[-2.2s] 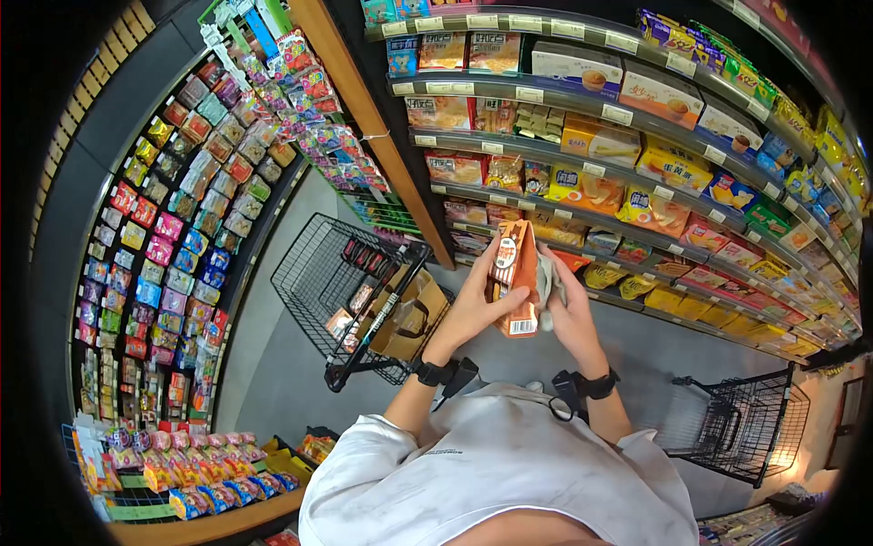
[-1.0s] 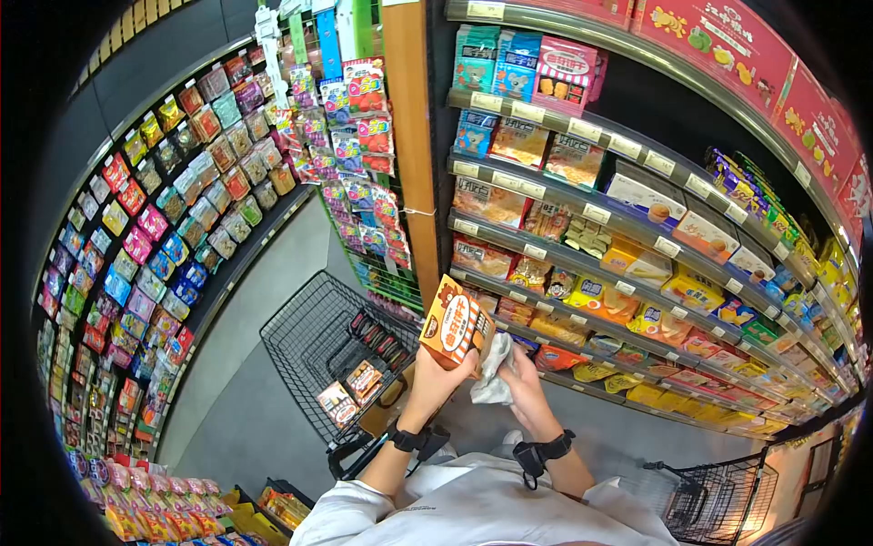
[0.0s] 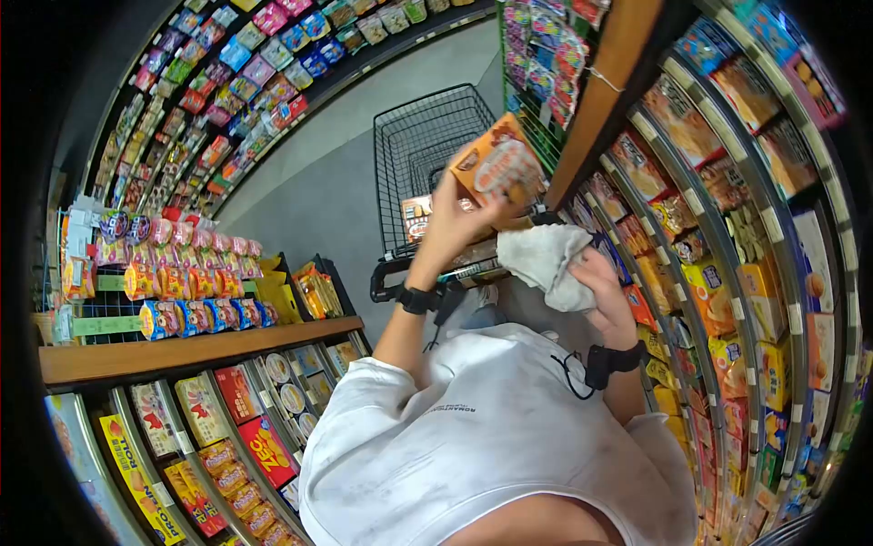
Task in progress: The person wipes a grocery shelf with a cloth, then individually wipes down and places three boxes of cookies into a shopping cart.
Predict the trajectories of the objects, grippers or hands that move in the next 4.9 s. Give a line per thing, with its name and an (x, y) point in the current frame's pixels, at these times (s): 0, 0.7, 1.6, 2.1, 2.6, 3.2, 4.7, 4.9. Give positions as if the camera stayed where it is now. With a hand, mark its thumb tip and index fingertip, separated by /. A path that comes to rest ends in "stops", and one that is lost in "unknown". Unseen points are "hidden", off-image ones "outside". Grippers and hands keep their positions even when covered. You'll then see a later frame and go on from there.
orange cookie box: (499, 169) (414, 206) (595, 340) hidden hidden hidden hidden hidden
grey cleaning cloth: (546, 262) (554, 238) (689, 391) hidden hidden (856, 206) hidden hidden
left hand: (502, 202)/(483, 158) (416, 225)/(412, 219) (692, 400)/(708, 375) unknown
right hand: (570, 261)/(558, 239) (569, 235)/(571, 222) (686, 396)/(699, 373) (750, 400)/(751, 387) (778, 378)/(778, 365) (777, 400)/(777, 389) (768, 413)/(768, 402) (768, 414)/(767, 403)

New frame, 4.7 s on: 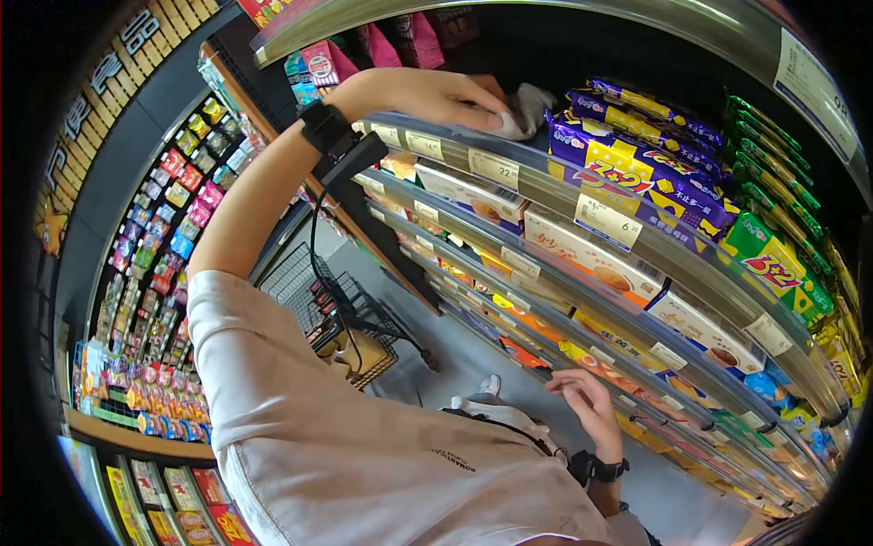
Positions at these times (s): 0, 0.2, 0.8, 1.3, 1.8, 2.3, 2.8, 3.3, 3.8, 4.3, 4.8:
grey cleaning cloth: (524, 112) (529, 115) (423, 98) (414, 80) (441, 98) (492, 83) (544, 52) (541, 46) (467, 87) (494, 64) (512, 48)
left hand: (498, 125)/(505, 121) (504, 129)/(510, 125) (426, 95)/(419, 104) (410, 108)/(420, 98) (424, 112)/(442, 111) (486, 91)/(506, 83) (540, 65)/(559, 63) (547, 53)/(566, 49) (470, 92)/(490, 82) (495, 72)/(516, 65) (469, 59)/(488, 51)
right hand: (566, 389)/(558, 375) (564, 390)/(554, 377) (524, 362)/(514, 350) (475, 342)/(470, 334) (478, 376)/(474, 364) (501, 408)/(496, 393) (530, 355)/(525, 341) (535, 360)/(533, 346) (510, 402)/(506, 385) (517, 378)/(510, 366) (525, 321)/(521, 308)

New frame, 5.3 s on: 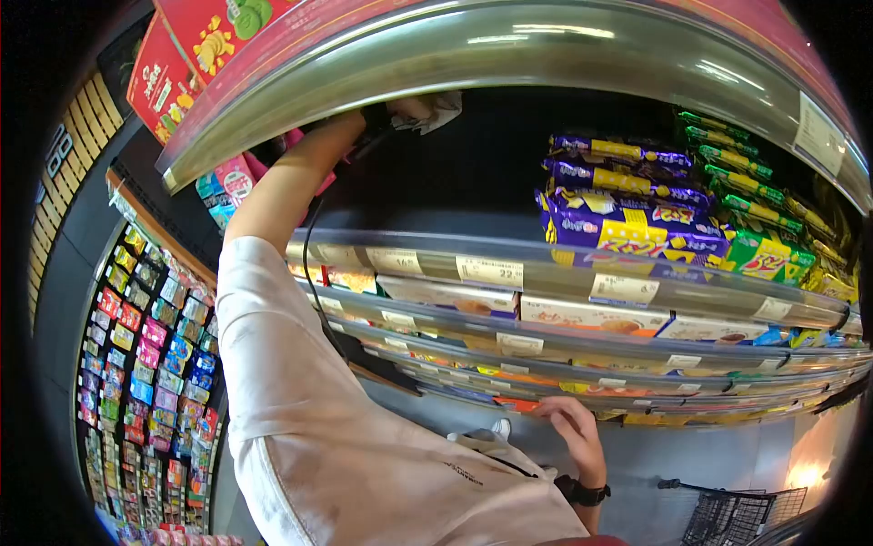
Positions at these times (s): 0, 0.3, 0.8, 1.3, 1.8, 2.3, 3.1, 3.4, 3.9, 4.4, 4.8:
grey cleaning cloth: (436, 113) (435, 139) (424, 162) (416, 113) (412, 109) (457, 150) (496, 129) (488, 105) (482, 137) (461, 202) (461, 202)
left hand: (451, 123)/(468, 111) (426, 152)/(447, 140) (407, 183)/(436, 162) (415, 94)/(432, 98) (416, 112)/(429, 98) (428, 168)/(467, 156) (477, 137)/(505, 133) (486, 111)/(508, 105) (479, 141)/(499, 136) (384, 227)/(382, 190) (331, 248)/(317, 220)
right hand: (554, 415)/(545, 403) (559, 447)/(549, 436) (556, 463)/(543, 454) (549, 415)/(538, 405) (553, 407)/(545, 396) (558, 462)/(548, 450) (522, 430)/(511, 418) (529, 416)/(521, 402) (541, 448)/(532, 433) (527, 475)/(514, 463) (453, 385)/(447, 335)

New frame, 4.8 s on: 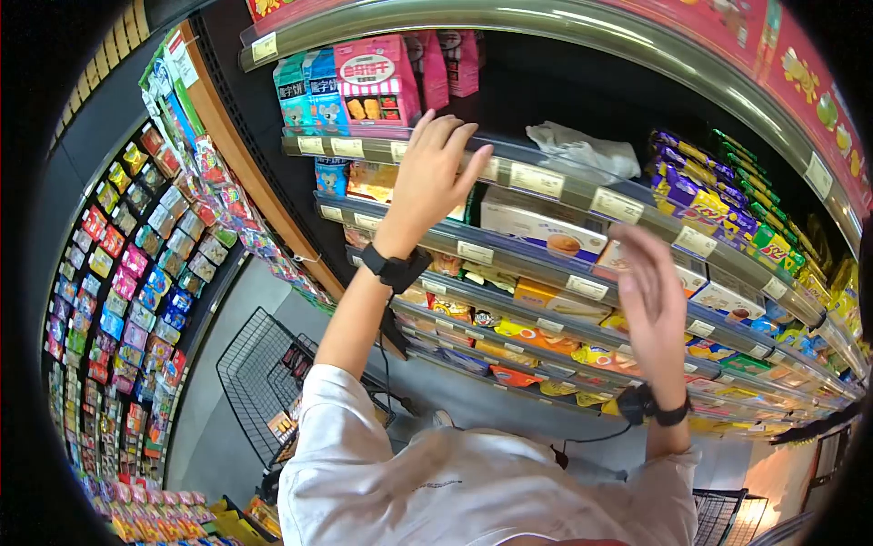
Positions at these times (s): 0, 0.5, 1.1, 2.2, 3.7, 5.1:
grey cleaning cloth: (584, 153) (535, 138) (501, 98) hidden (475, 122) (519, 102)
left hand: (485, 151)/(476, 124) (464, 155)/(452, 126) (463, 155)/(456, 129) (468, 159)/(460, 131) stops
right hand: (623, 275)/(624, 233) (512, 135)/(528, 132) (481, 105)/(489, 103) (579, 125)/(570, 119) (460, 119)/(455, 120) (510, 104)/(512, 106)

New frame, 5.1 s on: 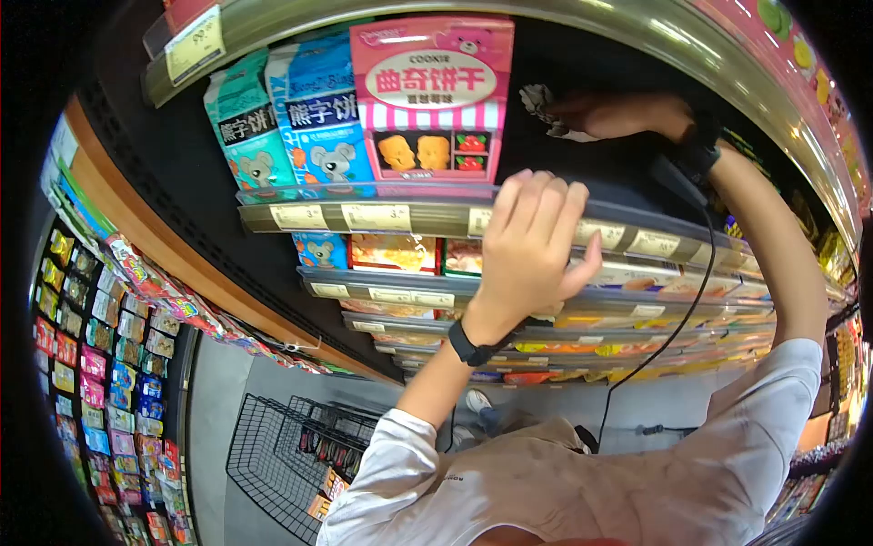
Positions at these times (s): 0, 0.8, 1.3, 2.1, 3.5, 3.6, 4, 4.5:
grey cleaning cloth: (548, 111) hidden hidden (532, 94) (613, 190) (624, 195) (683, 311) (678, 418)
pink cookie box: (431, 102) (431, 102) (431, 102) (431, 102) (432, 112) (434, 153) (441, 322) (548, 426)
left hand: (591, 234)/(581, 191) (589, 227)/(574, 187) (593, 230)/(576, 189) (589, 232)/(580, 192) (524, 150)/(380, 60) (520, 176)/(348, 115) (386, 444)/(334, 294) (568, 497)/(560, 431)
right hand: (568, 124)/(559, 122) (507, 92)/(495, 97) (486, 86)/(467, 91) (521, 97)/(493, 85) (653, 201)/(614, 188) (663, 209)/(628, 195) (692, 328)/(705, 291) (666, 437)/(688, 415)

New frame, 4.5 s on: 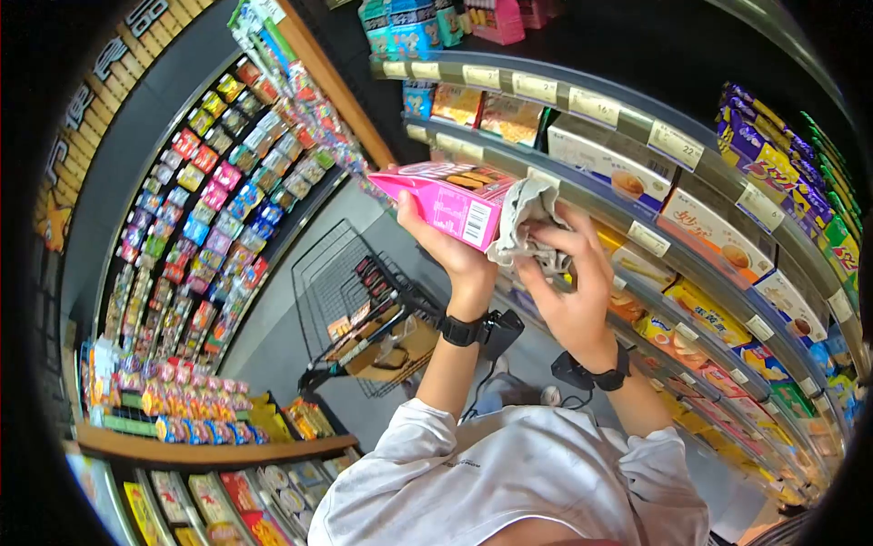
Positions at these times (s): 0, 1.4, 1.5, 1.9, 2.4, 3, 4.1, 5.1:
grey cleaning cloth: (529, 224) (320, 396) (318, 392) (325, 360) (313, 296) (270, 264) (377, 300) (581, 383)
pink cookie box: (450, 201) (308, 420) (306, 419) (290, 357) (317, 316) (275, 294) (305, 268) hidden
left hand: (394, 195)/(427, 166) (270, 416)/(287, 401) (279, 415)/(289, 399) (267, 351)/(268, 346) (292, 318)/(306, 305) (255, 275)/(265, 266) (332, 272)/(337, 268) (507, 13)/outside
right hand: (521, 254)/(539, 224) (318, 405)/(315, 389) (315, 397)/(312, 381) (338, 366)/(324, 357) (316, 309)/(312, 288) (277, 275)/(270, 265) (379, 299)/(384, 286) (587, 394)/(599, 372)

